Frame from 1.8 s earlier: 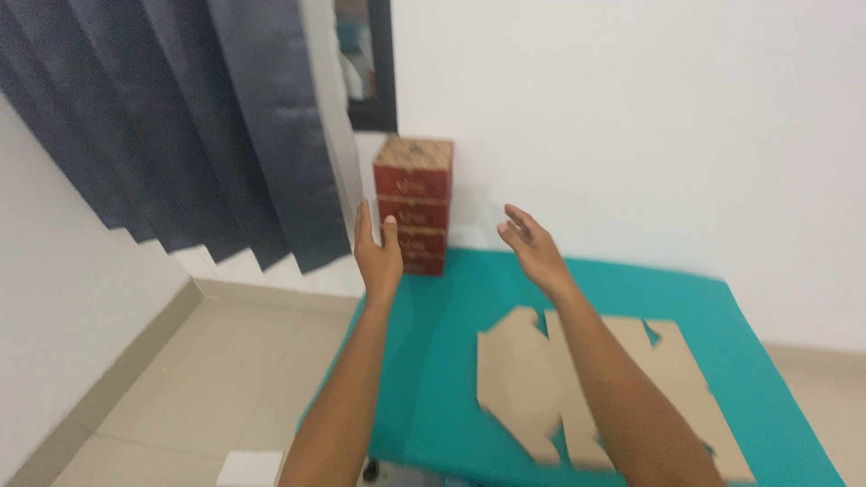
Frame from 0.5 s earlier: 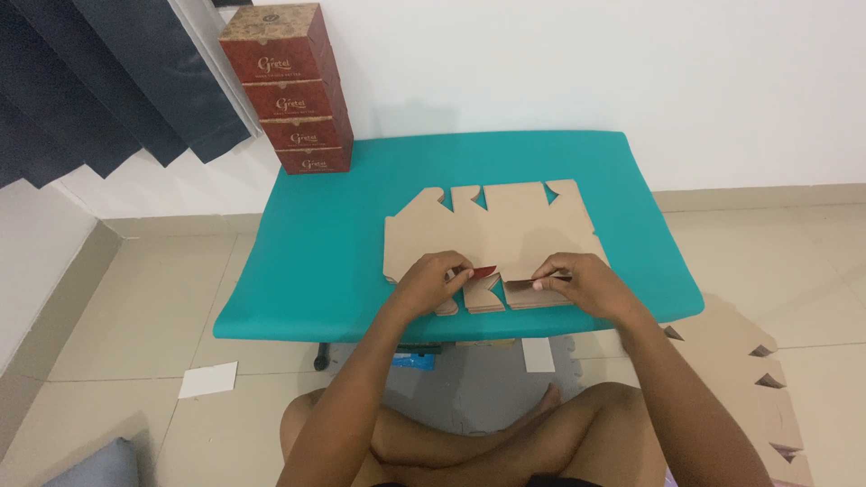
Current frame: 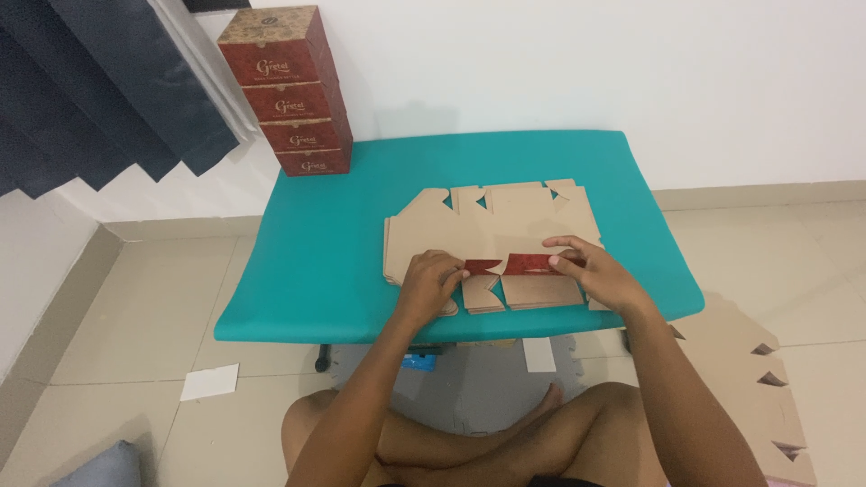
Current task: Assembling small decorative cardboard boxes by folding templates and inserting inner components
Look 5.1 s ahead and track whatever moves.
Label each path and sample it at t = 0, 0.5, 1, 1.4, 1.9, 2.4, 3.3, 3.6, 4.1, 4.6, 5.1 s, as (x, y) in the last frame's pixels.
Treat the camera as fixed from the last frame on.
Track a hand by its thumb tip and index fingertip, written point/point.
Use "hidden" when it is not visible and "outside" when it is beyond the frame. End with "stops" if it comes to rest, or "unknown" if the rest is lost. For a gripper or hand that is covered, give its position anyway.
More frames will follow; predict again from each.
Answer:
red and tan cardboard box folded from a template: (501, 241) (503, 240) (506, 241) (510, 244) (507, 238) (507, 241) (503, 248) (503, 258) (487, 237) (484, 234) (485, 229)
left hand: (462, 272)/(463, 269) (465, 257)/(465, 255) (484, 263)/(486, 260) (483, 260)/(485, 259) (494, 266)/(497, 263) (492, 269)/(495, 269) (457, 283)/(471, 273) (456, 291)/(468, 290) (463, 264)/(459, 262) (457, 254)/(453, 256) (468, 260)/(470, 246)
right hand: (558, 259)/(548, 247) (526, 262)/(515, 251) (523, 259)/(505, 261) (591, 336)/(571, 271) (541, 263)/(536, 257) (536, 270)/(528, 265) (478, 308)/(478, 265) (519, 325)/(501, 288) (500, 260)/(485, 248) (504, 258)/(487, 244) (505, 265)/(478, 240)

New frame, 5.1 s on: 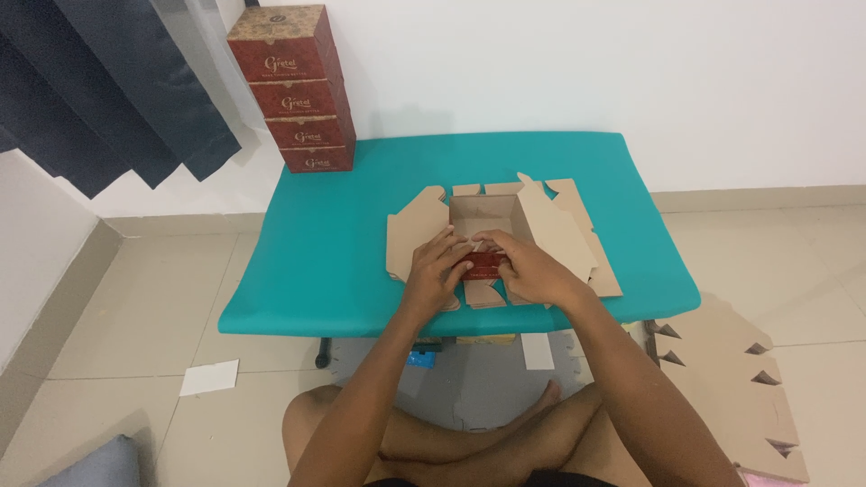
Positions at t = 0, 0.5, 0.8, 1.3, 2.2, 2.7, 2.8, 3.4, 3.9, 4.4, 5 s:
red and tan cardboard box folded from a template: (490, 230) (494, 238) (497, 237) (497, 238) (505, 242) (505, 242) (505, 242) (489, 252) (498, 240) (492, 255) (498, 254)
left hand: (472, 261)/(474, 247) (466, 262)/(471, 250) (470, 265)/(477, 261) (469, 268)/(479, 264) (483, 274)/(492, 267) (487, 281)/(495, 275) (487, 281)/(495, 274) (435, 208)/(416, 195) (438, 179)/(435, 174) (454, 253)/(446, 231) (451, 237)/(449, 220)
right hand: (509, 265)/(483, 240) (549, 278)/(533, 273) (530, 254)/(528, 251) (534, 248)/(532, 245) (537, 259)/(538, 255) (524, 274)/(520, 270) (526, 275)/(521, 270) (546, 234)/(544, 220) (563, 193)/(566, 165) (537, 247)/(535, 217) (540, 252)/(539, 225)

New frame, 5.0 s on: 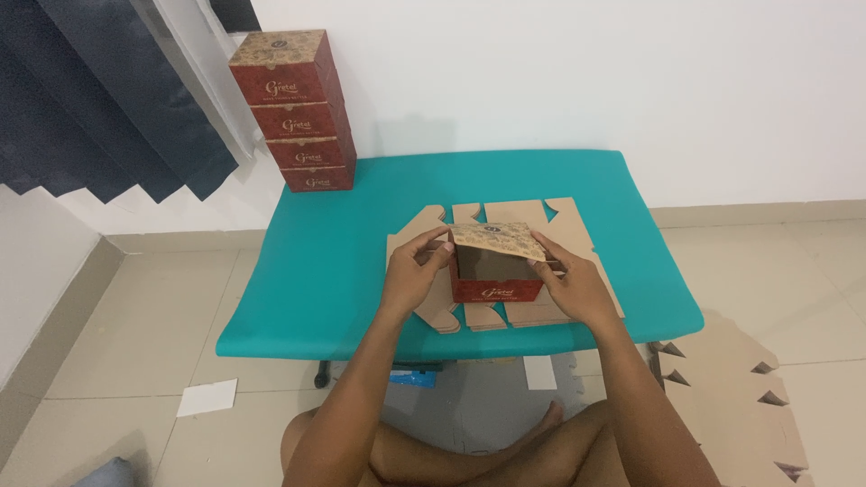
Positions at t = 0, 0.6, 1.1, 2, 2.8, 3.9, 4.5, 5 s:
red and tan cardboard box folded from a template: (495, 264) (497, 261) (499, 264) (494, 261) (491, 266) (406, 155) (277, 35) (277, 34)
left hand: (448, 247)/(447, 231) (449, 260)/(445, 239) (442, 277)/(449, 235) (464, 283)/(469, 270) (458, 286)/(447, 264) (362, 188)/(351, 161) (242, 47)/(231, 36) (245, 48)/(233, 36)
right hand: (536, 262)/(536, 235) (542, 256)/(538, 230) (544, 243)/(537, 216) (531, 278)/(525, 257) (540, 280)/(537, 260) (452, 185)/(464, 159) (314, 26)/(322, 13) (314, 34)/(324, 20)

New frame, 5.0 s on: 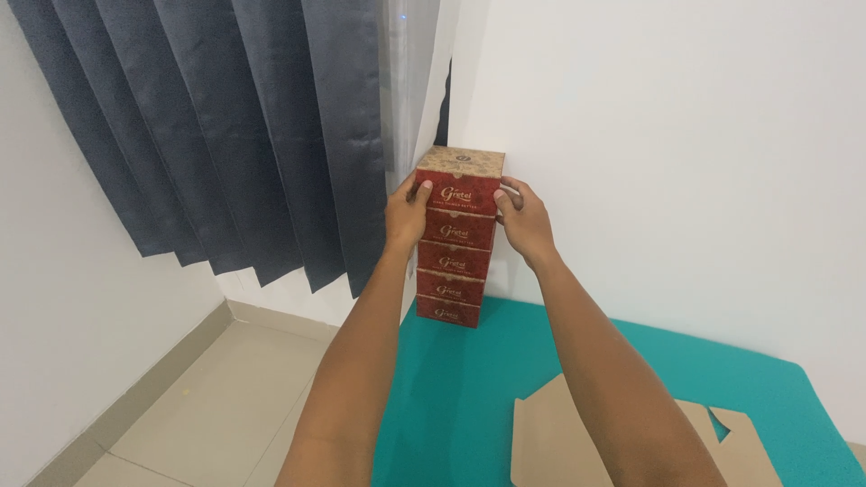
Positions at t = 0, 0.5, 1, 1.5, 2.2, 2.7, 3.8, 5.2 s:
red and tan cardboard box folded from a template: (575, 446) (575, 446) (619, 465) (626, 469) (632, 449) (639, 452) (636, 447) (628, 454)
left hand: (425, 185)/(417, 172) (397, 216)/(389, 202) outside outside outside/(639, 478) outside/(649, 486) (618, 474)/(625, 470) (544, 472)/(582, 475)
right hand: (498, 193)/(504, 180) (550, 243)/(558, 225) outside outside outside/(656, 485) outside outside outside

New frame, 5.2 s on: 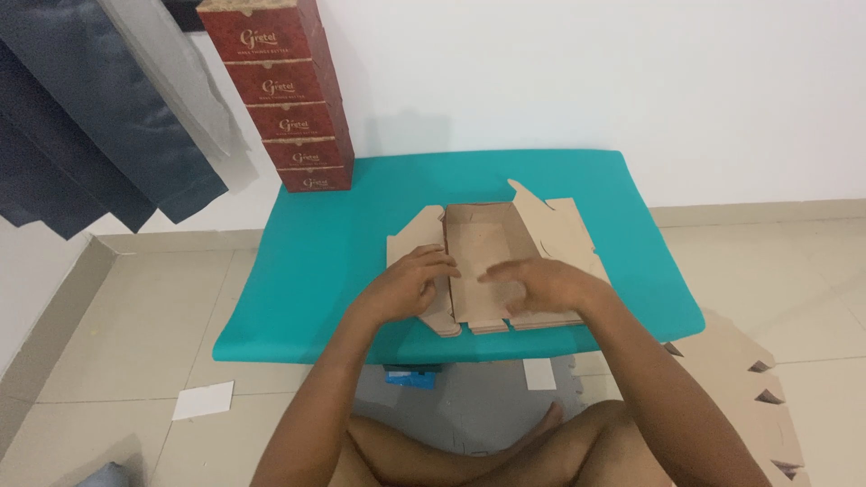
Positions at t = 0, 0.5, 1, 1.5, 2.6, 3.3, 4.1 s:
left hand: (421, 283)/(452, 276) (428, 289)/(432, 286) (454, 264)/(449, 260) (457, 265)/(461, 259) (468, 272)/(471, 268) (469, 270)/(471, 266) (424, 230)/(412, 220)
right hand: (514, 307)/(486, 276) (515, 277)/(500, 273) (505, 263)/(492, 256) (542, 300)/(507, 284) (510, 264)/(506, 265) (506, 265)/(503, 264) (545, 246)/(537, 237)

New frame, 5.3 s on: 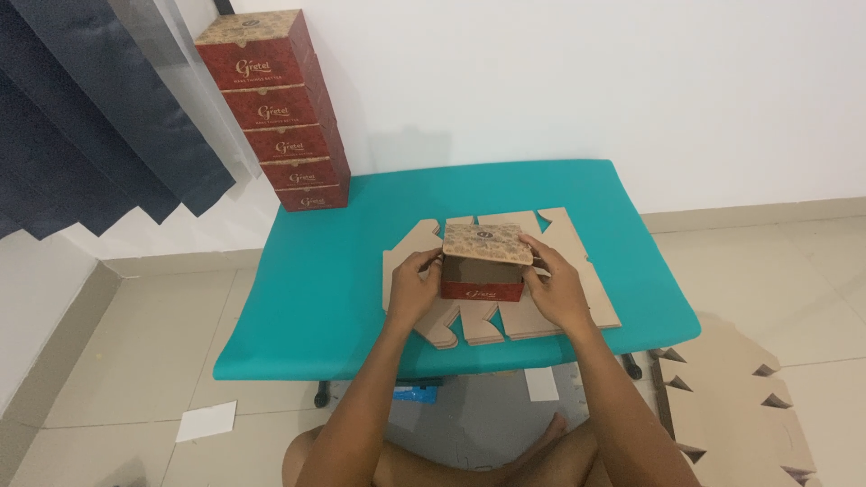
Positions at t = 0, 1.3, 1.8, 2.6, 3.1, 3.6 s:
red and tan cardboard box folded from a template: (483, 262) (484, 258) (487, 257) (486, 254) (386, 196) (371, 177)
left hand: (435, 262)/(440, 252) (457, 276)/(453, 248) (449, 264)/(442, 244) (455, 267)/(446, 257) (365, 211)/(350, 210) (349, 204)/(340, 207)
right hand: (525, 264)/(521, 233) (518, 273)/(512, 254) (524, 265)/(531, 236) (516, 262)/(526, 235) (405, 198)/(420, 183) (391, 177)/(407, 170)

